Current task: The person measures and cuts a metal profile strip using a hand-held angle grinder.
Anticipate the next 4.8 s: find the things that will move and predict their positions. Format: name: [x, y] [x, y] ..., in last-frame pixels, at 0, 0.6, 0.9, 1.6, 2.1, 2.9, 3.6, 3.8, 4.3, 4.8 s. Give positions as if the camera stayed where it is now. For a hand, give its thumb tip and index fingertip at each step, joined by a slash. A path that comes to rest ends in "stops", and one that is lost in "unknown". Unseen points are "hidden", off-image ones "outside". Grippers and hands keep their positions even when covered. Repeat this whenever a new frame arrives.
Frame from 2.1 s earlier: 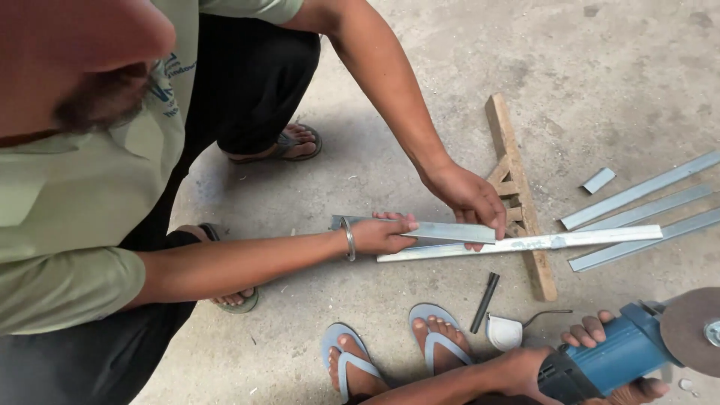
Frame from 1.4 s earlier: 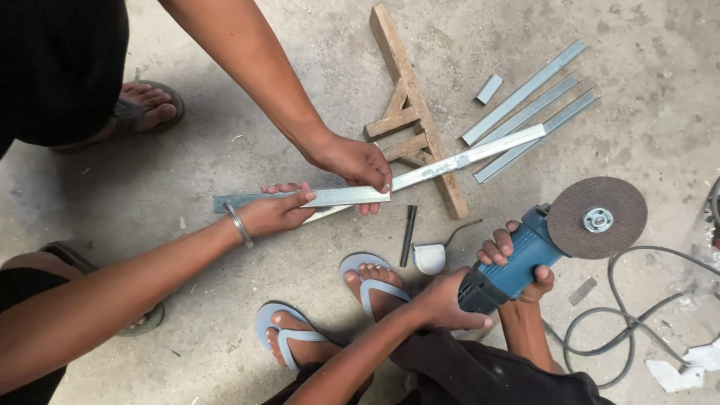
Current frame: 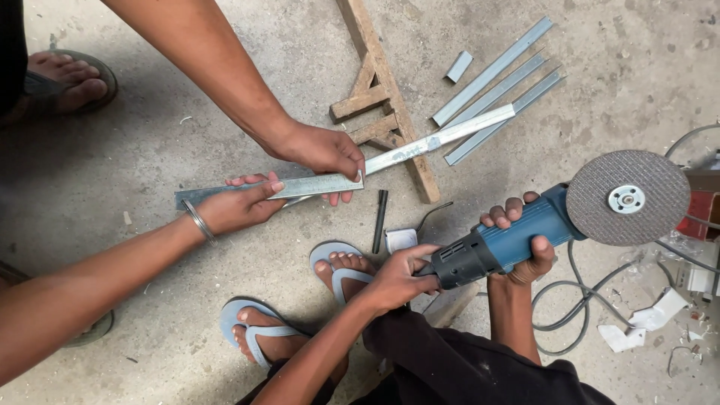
blue angle grinder: [534, 227] [527, 230] [530, 234] [509, 225] [500, 218] [518, 217] [513, 217] [510, 214] [503, 221] [503, 193]
flat silver metal profile strip: [272, 190] [272, 190] [272, 190] [272, 190] [272, 190] [272, 190] [349, 168] [356, 151] [351, 125] [340, 133]
long square metal tube: [403, 153] [403, 153] [403, 153] [323, 105] [313, 111] stops
left hand: [440, 286]/[449, 253] [443, 292]/[448, 255] [371, 208]/[351, 181] [256, 181]/[243, 165] [270, 178]/[271, 176] [267, 186]/[274, 195] [350, 193]/[339, 166] [369, 158]/[376, 153] [354, 152]/[350, 126] [358, 153]/[342, 135]
right hand: [538, 242]/[527, 202] [533, 238]/[521, 201] [534, 236]/[522, 204] [512, 230]/[499, 204] [502, 226]/[491, 195] [520, 225]/[507, 194] [511, 220]/[501, 193] [509, 223]/[499, 196] [504, 224]/[495, 199] [495, 201]/[491, 178]

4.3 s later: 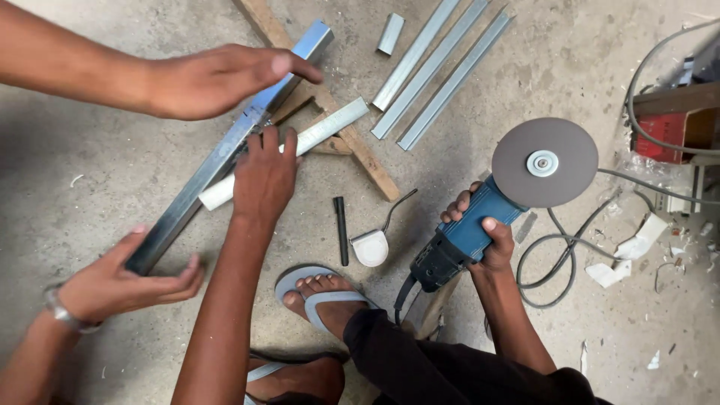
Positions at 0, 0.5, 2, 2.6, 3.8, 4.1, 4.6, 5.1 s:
blue angle grinder: [486, 214] [481, 181] [448, 144] [450, 140] [445, 137] stops
flat silver metal profile strip: [283, 153] [272, 160] [262, 154] stops
left hand: [301, 161]/[288, 131] [307, 157]/[282, 140] [297, 143]/[282, 135] [296, 140]/[284, 133] [296, 139]/[284, 130] [292, 139]/[283, 131] stops
right hand: [488, 221]/[473, 186] [473, 195]/[465, 161] [435, 170]/[446, 137] [435, 169]/[439, 141] [434, 166]/[436, 140] stops

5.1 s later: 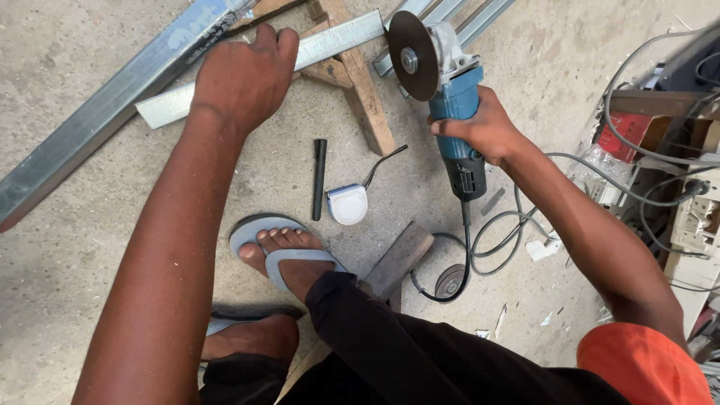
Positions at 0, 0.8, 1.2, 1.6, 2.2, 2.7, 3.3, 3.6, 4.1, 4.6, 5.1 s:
blue angle grinder: [452, 101] [448, 101] [449, 101] [451, 98] [456, 87] [451, 89] [451, 83] [452, 81] [452, 75] stops
flat silver metal profile strip: [261, 69] [260, 67] [261, 67] [264, 65] [269, 59] [270, 59] [272, 55] stops
left hand: [275, 62]/[268, 46] [279, 60]/[271, 42] [279, 58]/[273, 39] [284, 58]/[276, 34] [277, 53]/[277, 26] [279, 51]/[278, 28] [280, 50]/[279, 24] [280, 50]/[280, 24] stops
right hand: [435, 131]/[440, 103] [431, 130]/[436, 106] [429, 132]/[434, 107] [431, 130]/[436, 107] [434, 119]/[441, 96] [433, 119]/[434, 99] [437, 112]/[435, 89] [435, 111]/[436, 89] [434, 107]/[437, 85] [433, 103]/[442, 79] [429, 104]/[433, 84]

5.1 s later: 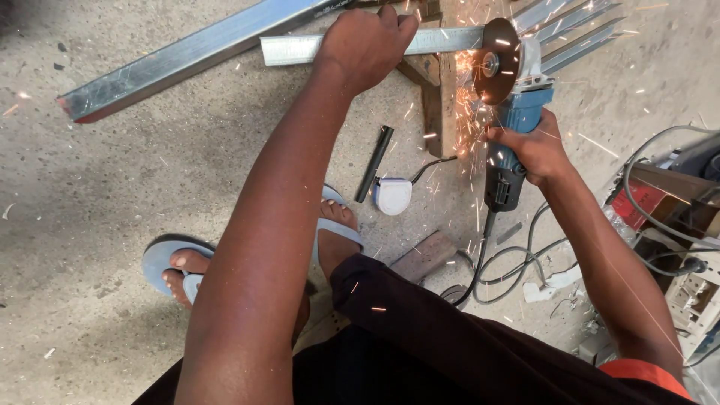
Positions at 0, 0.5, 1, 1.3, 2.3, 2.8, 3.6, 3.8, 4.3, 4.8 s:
blue angle grinder: [519, 111] [517, 111] [515, 111] [513, 109] [509, 115] [520, 124] [522, 138] [510, 134] [500, 124] [496, 120]
flat silver metal profile strip: [374, 44] [373, 44] [375, 40] [372, 42] [371, 42] [365, 42] [354, 37] stops
left hand: [385, 41]/[396, 18] [385, 40]/[394, 19] [383, 38]/[395, 10] [382, 39]/[393, 12] [380, 37]/[386, 16] [393, 50]/[382, 18] [372, 44]/[409, 6] [370, 39]/[402, 1] [376, 39]/[390, 3] [374, 38]/[391, 3]
right hand: [492, 133]/[498, 117] [491, 132]/[495, 117] [490, 130]/[497, 114] [488, 131]/[493, 115] [484, 134]/[491, 117] [495, 143]/[503, 125] [497, 154]/[503, 137] [487, 155]/[496, 136] [478, 144]/[487, 125] [475, 141]/[484, 122]

